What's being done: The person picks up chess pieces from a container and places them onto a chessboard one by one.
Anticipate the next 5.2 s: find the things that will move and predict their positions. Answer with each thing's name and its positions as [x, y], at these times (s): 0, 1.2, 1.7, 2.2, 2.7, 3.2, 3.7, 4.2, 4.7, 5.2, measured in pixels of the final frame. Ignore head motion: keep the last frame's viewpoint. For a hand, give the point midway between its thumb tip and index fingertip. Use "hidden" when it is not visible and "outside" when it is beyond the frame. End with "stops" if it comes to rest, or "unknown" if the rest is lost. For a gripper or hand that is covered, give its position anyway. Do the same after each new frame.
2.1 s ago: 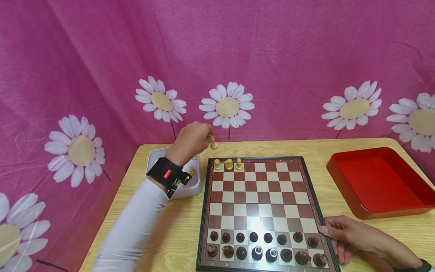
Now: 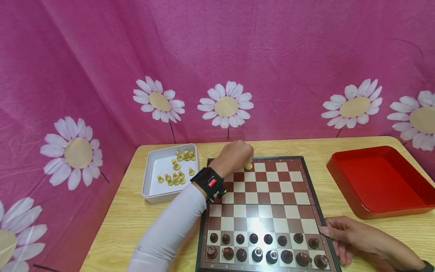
cream chess queen: [175, 165] [175, 165] [175, 165] [175, 165] [175, 165] [175, 165] [177, 165] [176, 166] [177, 157] [195, 152]
left hand: [249, 158] [253, 157] [232, 143] [202, 138] [184, 148] [183, 157] [180, 159] [181, 158] [183, 148] [194, 143]

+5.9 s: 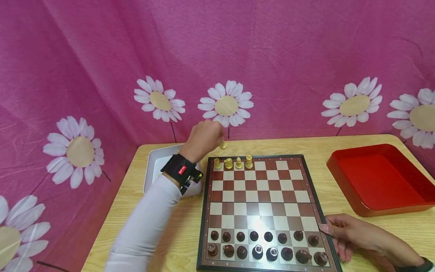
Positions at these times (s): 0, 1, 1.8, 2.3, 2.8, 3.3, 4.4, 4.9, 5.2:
cream chess queen: [223, 144] [259, 150] [261, 165] [261, 163] stops
left hand: [224, 138] [258, 145] [258, 156] [257, 156] [264, 149] [237, 138] [185, 138] [183, 148] [184, 150]

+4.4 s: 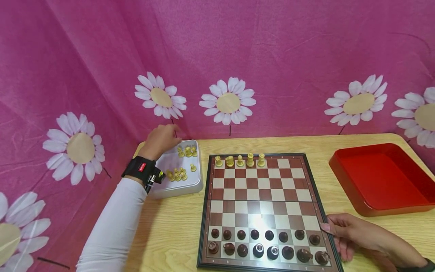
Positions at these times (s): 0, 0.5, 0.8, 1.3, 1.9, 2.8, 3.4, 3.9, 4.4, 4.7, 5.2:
cream chess bishop: [181, 152] [181, 152] [181, 152] [181, 154] [181, 151] [194, 137] [226, 135] [251, 138] [271, 146] [273, 152] [275, 161]
left hand: [186, 135] [184, 146] [185, 147] [185, 147] [184, 143] [197, 132] [226, 131] [246, 135] [272, 141] [271, 147] [272, 154]

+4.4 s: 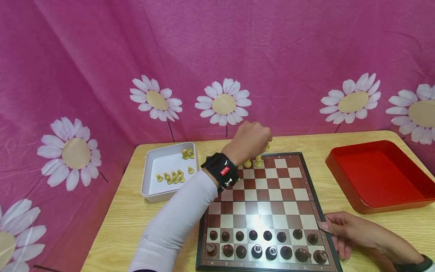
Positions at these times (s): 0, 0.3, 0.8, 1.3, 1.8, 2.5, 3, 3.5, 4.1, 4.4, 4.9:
cream chess bishop: [267, 146] [269, 152] [271, 161] stops
left hand: [268, 141] [267, 147] [269, 154] [272, 156] [277, 153] [238, 136] [203, 136] [186, 146] [189, 150] [189, 150] [186, 152]

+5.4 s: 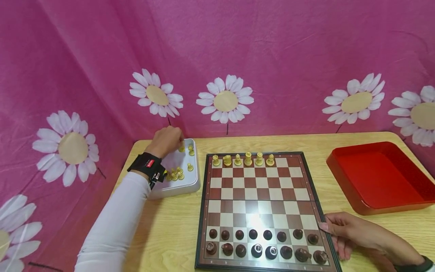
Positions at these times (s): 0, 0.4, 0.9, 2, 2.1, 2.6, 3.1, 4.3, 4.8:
cream chess knight: [181, 147] [187, 138] [204, 134] [262, 140] [267, 141] [281, 148] [283, 156] stops
left hand: [187, 142] [192, 133] [210, 130] [264, 137] [268, 137] [285, 143] [281, 150] [283, 145] [234, 129]

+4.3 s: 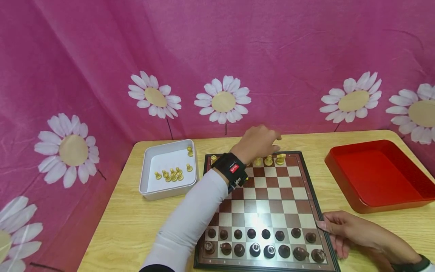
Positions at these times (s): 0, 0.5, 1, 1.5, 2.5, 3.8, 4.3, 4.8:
cream chess rook: [190, 151] [190, 151] [190, 151] [190, 151] [190, 153] [189, 139] [228, 130] hidden
left hand: [281, 145] [232, 129] [193, 139] [194, 146] [195, 148] [193, 135] [226, 127] [275, 140]

